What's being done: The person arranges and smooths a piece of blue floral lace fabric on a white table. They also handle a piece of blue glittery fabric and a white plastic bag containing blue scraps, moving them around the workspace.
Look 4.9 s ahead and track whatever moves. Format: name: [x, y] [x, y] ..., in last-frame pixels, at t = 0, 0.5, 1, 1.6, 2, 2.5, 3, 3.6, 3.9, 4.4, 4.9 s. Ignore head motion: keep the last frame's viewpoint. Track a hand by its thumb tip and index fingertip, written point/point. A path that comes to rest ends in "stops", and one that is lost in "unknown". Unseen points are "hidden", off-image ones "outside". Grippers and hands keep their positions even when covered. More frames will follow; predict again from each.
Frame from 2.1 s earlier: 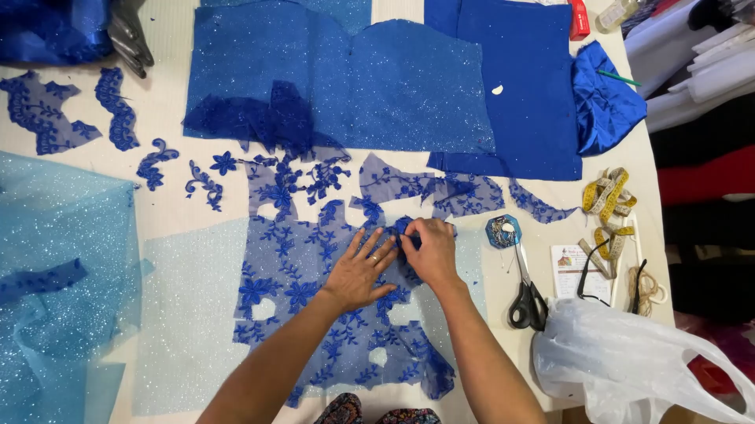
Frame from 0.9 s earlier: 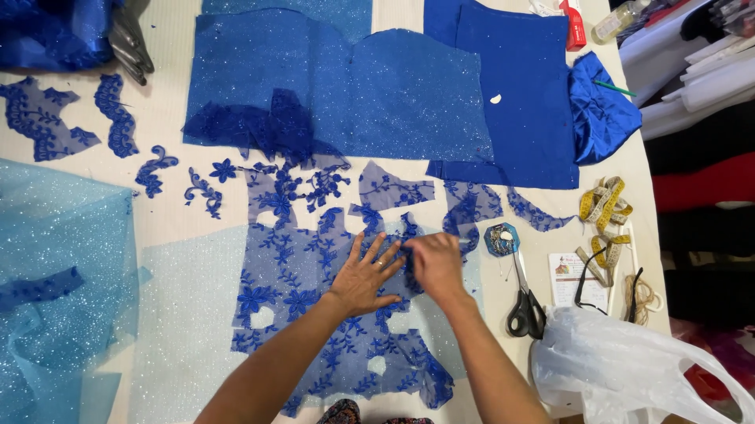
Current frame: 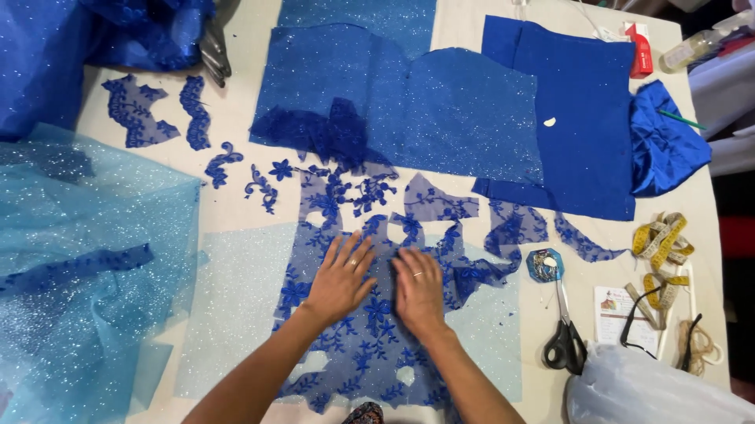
left hand: [379, 281]/[373, 254] [343, 286]/[339, 248] [364, 324]/[371, 293] [331, 408]/[340, 368] outside/[327, 411] outside/[349, 407] outside/[311, 408] [269, 397]/[265, 373] [288, 392]/[270, 375] [286, 388]/[275, 379] [270, 380]/[261, 361]
right hand: [401, 278]/[392, 262] [352, 298]/[363, 261] [373, 318]/[367, 296] [398, 409]/[391, 379] outside/[388, 412] outside/[369, 412] outside/[370, 422] [342, 422]/[340, 401] [324, 410]/[318, 402] [326, 411]/[307, 395] [322, 410]/[306, 394]

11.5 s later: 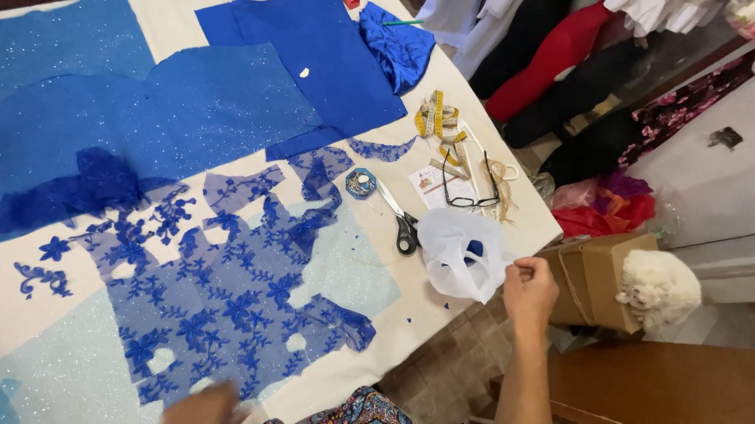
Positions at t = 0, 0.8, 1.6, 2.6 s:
white plastic bag: [465, 253] [472, 231] [478, 229] [480, 237]
bunch of blue fabric scraps: [474, 250] [474, 250] [473, 233] [492, 236]
left hand: [287, 386]/[280, 379] [418, 236]/[425, 219] [430, 261]/[434, 217] [441, 285]/[436, 253]
right hand: [511, 273]/[511, 269] [468, 267]/[494, 227] [520, 210]/[521, 211] [514, 229]/[510, 231]

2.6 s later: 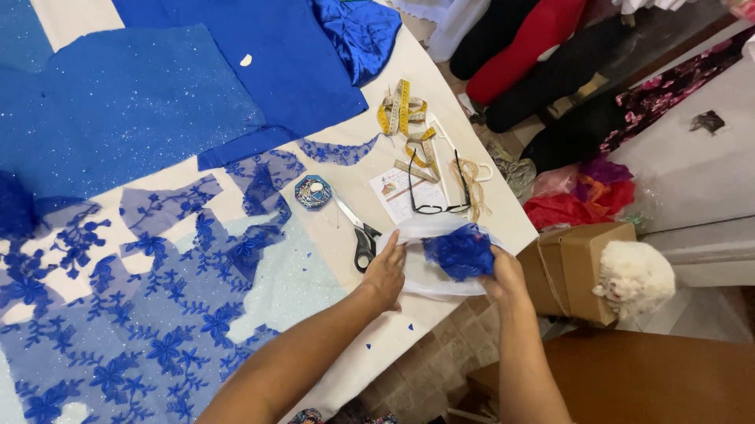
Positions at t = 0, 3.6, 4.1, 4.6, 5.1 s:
white plastic bag: [444, 259] [431, 244] stops
small crumpled dark blue lace piece: [17, 210] outside outside outside outside
left hand: [402, 310]/[398, 271] outside outside outside outside

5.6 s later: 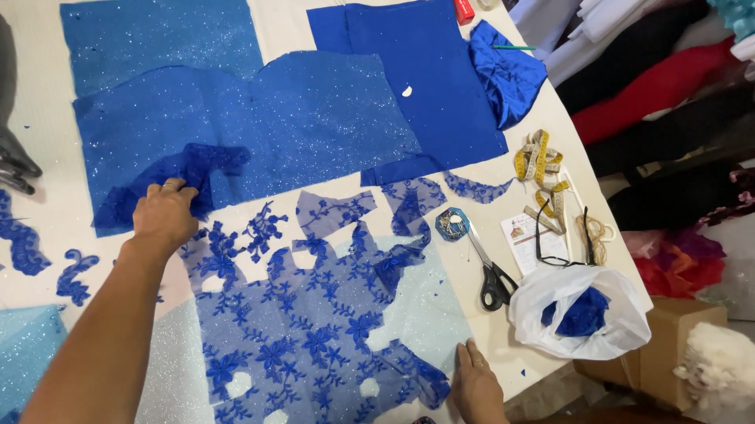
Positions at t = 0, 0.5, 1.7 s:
small crumpled dark blue lace piece: [177, 179] [181, 179] [142, 220]
left hand: [181, 219]/[195, 190] [187, 205]/[191, 196] outside
right hand: [460, 367]/[462, 346] [460, 369]/[462, 347] [427, 401]/[436, 371]

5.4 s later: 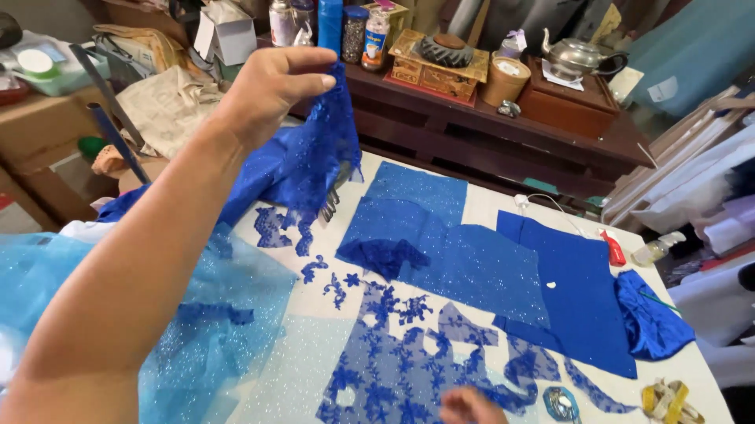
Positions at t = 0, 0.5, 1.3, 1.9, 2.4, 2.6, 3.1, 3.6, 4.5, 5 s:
sheer blue embroidered lace piece: [327, 141] [426, 323] [510, 372] [490, 319] [467, 317] [439, 340] [442, 337] [465, 302] [490, 297] [470, 384]
left hand: [332, 84]/[337, 56] [406, 240]/[414, 204] [447, 320]/[448, 310] [457, 264]/[451, 261] [517, 269]/[490, 269] [522, 296]/[496, 299] [435, 323]/[432, 304] [429, 269]/[420, 257] [438, 246]/[432, 249] [410, 326]/[410, 332]
right hand: [438, 413]/[437, 398] [443, 313]/[427, 304] [556, 326]/[553, 319] [581, 304]/[576, 300] [517, 301]/[533, 275] [500, 305]/[501, 285] [522, 329]/[515, 332] [564, 309]/[544, 292] [599, 283]/[567, 280] [609, 352]/[574, 356]

